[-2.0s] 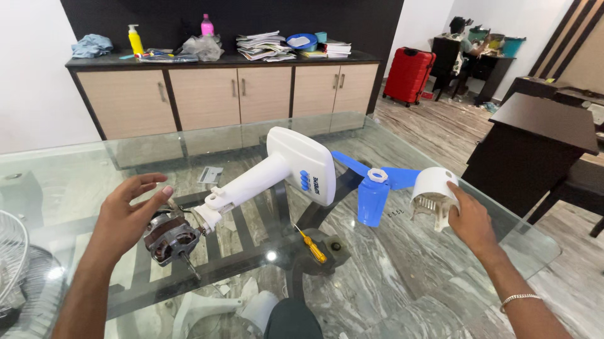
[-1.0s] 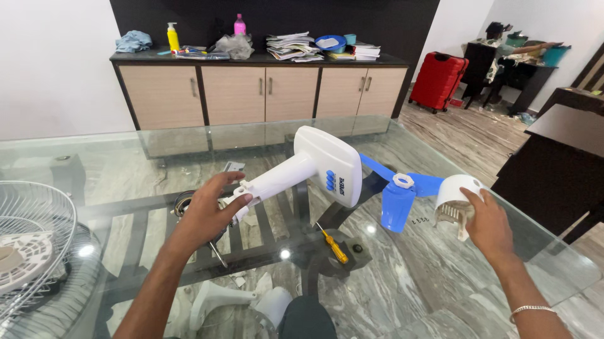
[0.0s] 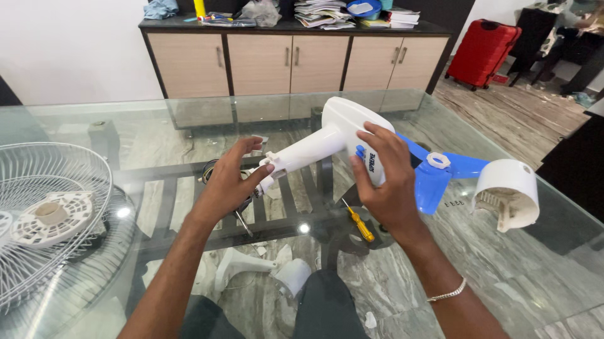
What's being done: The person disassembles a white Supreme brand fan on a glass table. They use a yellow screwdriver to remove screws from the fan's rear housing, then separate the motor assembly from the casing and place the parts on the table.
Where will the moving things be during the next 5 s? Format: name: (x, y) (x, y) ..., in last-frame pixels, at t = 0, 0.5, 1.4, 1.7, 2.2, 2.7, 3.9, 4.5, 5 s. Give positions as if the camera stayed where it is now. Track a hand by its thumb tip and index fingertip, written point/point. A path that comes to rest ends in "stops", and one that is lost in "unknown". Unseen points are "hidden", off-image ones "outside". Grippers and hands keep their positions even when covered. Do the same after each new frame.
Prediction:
metal fan motor with shaft: (225, 188) (225, 188) (225, 188) (225, 188) (225, 188) (230, 191) (201, 193) (214, 187) (215, 189)
left hand: (272, 168)/(260, 142) (255, 165)/(242, 139) (209, 173)/(178, 146) (202, 178)/(179, 158) (250, 220)/(203, 165) (247, 211)/(205, 168) (217, 215)/(177, 171) (230, 210)/(188, 164) (233, 213)/(192, 166)
right hand: (354, 160)/(361, 134) (270, 143)/(273, 120) (264, 150)/(269, 124) (261, 159)/(265, 134) (272, 199)/(266, 174) (291, 188)/(290, 153) (294, 161)/(286, 172) (290, 159)/(284, 163) (292, 162)/(290, 163)

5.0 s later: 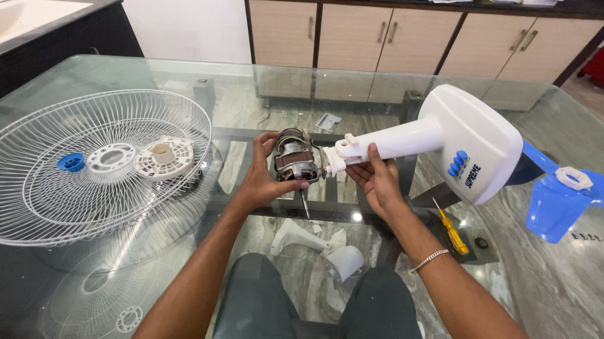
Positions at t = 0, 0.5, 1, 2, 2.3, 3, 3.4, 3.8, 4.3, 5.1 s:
left hand: (306, 186)/(276, 133) (280, 153)/(256, 127) (286, 156)/(279, 151) (296, 194)/(300, 189) (298, 197)/(302, 190) (294, 173)/(281, 186) (301, 173)/(306, 187) (293, 169)/(300, 184) (292, 172)/(298, 187) (299, 176)/(300, 194)
right hand: (374, 147)/(369, 148) (374, 156)/(359, 165) (346, 175)/(347, 165) (366, 159)/(367, 137) (364, 159)/(368, 137) (372, 156)/(376, 156) (375, 144)/(360, 152) (374, 138)/(369, 141) (372, 139)/(368, 144) (371, 141)/(366, 145)

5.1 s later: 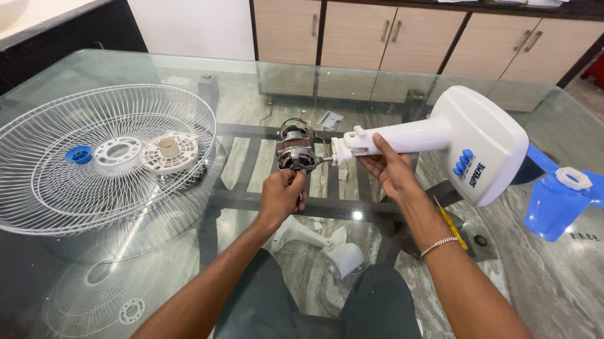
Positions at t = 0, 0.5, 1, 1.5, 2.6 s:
left hand: (305, 171)/(305, 189) (315, 178)/(313, 199) (317, 177)/(316, 200) (319, 173)/(319, 193) (313, 171)/(313, 190)

